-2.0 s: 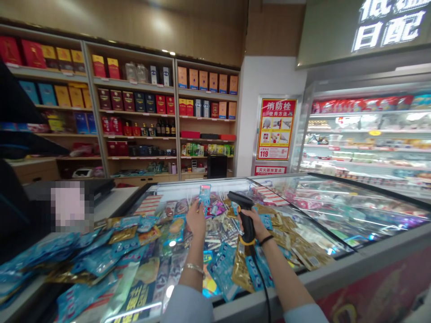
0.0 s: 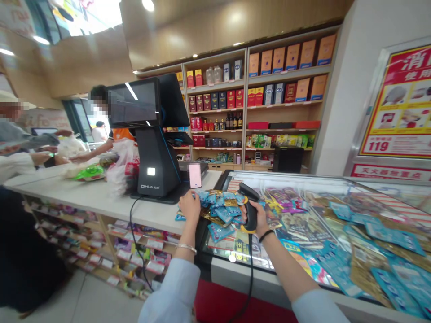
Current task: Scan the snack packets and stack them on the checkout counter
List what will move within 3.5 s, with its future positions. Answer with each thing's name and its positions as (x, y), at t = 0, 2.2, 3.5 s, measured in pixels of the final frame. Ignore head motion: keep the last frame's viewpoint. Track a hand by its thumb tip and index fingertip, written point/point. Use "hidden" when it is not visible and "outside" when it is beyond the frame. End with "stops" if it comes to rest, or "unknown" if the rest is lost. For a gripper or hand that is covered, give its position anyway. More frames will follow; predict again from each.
black and yellow barcode scanner: (250, 206) (352, 200) outside
left hand: (194, 194)/(193, 194) (234, 180)/(230, 174) (365, 230)/(366, 228)
right hand: (248, 201)/(245, 206) (352, 194)/(341, 193) outside

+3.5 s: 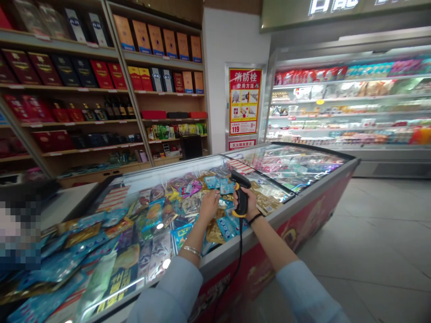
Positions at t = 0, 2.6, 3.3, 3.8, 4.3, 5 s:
black and yellow barcode scanner: (241, 192) (220, 183) (213, 192) (215, 191) (217, 191) (141, 210)
blue snack packet: hidden hidden (176, 180) (175, 180) (172, 184) outside
right hand: (242, 188)/(237, 189) (219, 178)/(215, 179) (208, 188)/(209, 190) (210, 187)/(211, 189) (212, 186)/(210, 186) (136, 205)/(137, 208)

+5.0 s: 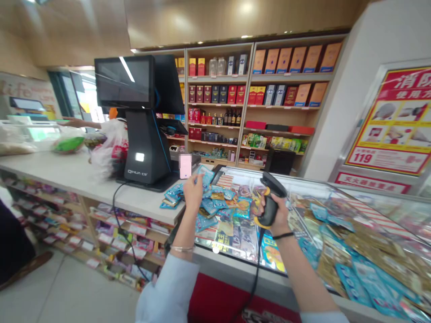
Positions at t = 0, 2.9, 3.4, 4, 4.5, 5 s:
black and yellow barcode scanner: (271, 199) (327, 202) (411, 243) (403, 248) (402, 251) (396, 252)
gold snack packet: hidden hidden hidden hidden (329, 232) (315, 232)
left hand: (201, 176)/(206, 175) (238, 162)/(235, 166) (314, 202)/(310, 205) (332, 223)/(333, 224) (319, 208)/(319, 213) (317, 217)/(315, 215)
right hand: (270, 194)/(266, 196) (329, 197)/(319, 193) (415, 242)/(396, 233) (411, 245)/(390, 236) (406, 245)/(387, 237) (402, 244)/(385, 237)

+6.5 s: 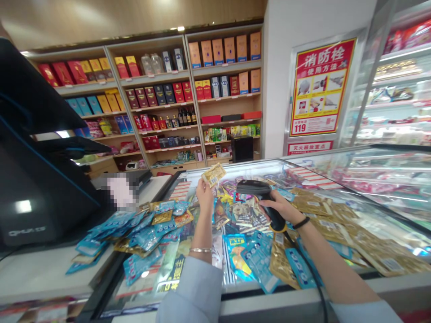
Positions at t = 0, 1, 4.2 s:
black and yellow barcode scanner: (265, 202) (226, 197) (239, 204)
gold snack packet: (214, 175) (164, 177) hidden
left hand: (208, 178)/(208, 176) (153, 184)/(149, 179) unknown
right hand: (258, 201)/(263, 208) (223, 192)/(218, 191) (237, 194)/(229, 194)

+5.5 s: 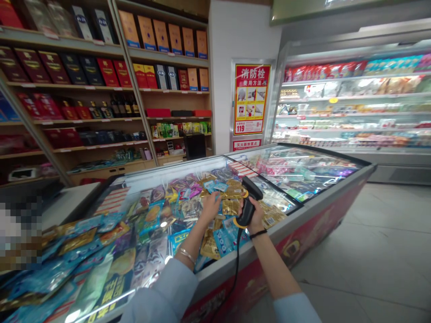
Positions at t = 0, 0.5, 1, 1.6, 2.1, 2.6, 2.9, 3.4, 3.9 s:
black and yellow barcode scanner: (249, 202) (249, 201) (248, 202) (248, 201) (242, 203) (239, 209) (240, 208) (240, 205) (192, 213)
gold snack packet: hidden hidden hidden (217, 200) (208, 183) (195, 180) (197, 179) (202, 181) (100, 205)
left hand: (219, 197)/(219, 194) (217, 192)/(221, 197) (216, 189)/(224, 198) (216, 199)/(209, 198) (201, 185)/(197, 189) (185, 181)/(185, 183) (186, 180)/(186, 183) (192, 182)/(191, 186) (74, 212)/(72, 215)
right hand: (249, 197)/(243, 195) (249, 197)/(244, 196) (249, 197)/(244, 196) (248, 197)/(243, 196) (243, 197)/(238, 197) (237, 201)/(232, 202) (238, 201)/(232, 202) (239, 202)/(234, 202) (192, 210)/(187, 210)

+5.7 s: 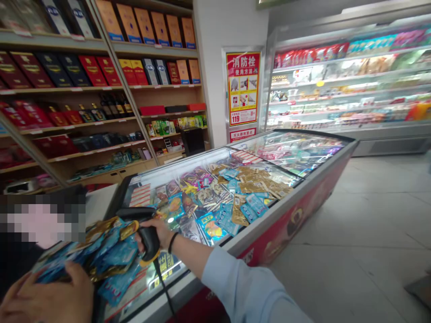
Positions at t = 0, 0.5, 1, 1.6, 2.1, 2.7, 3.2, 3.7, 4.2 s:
black and yellow barcode scanner: (145, 233) (156, 221) (214, 188) (253, 177) stops
right hand: (142, 225)/(140, 238) (152, 213)/(149, 221) (211, 181)/(208, 188) (253, 174)/(249, 174) stops

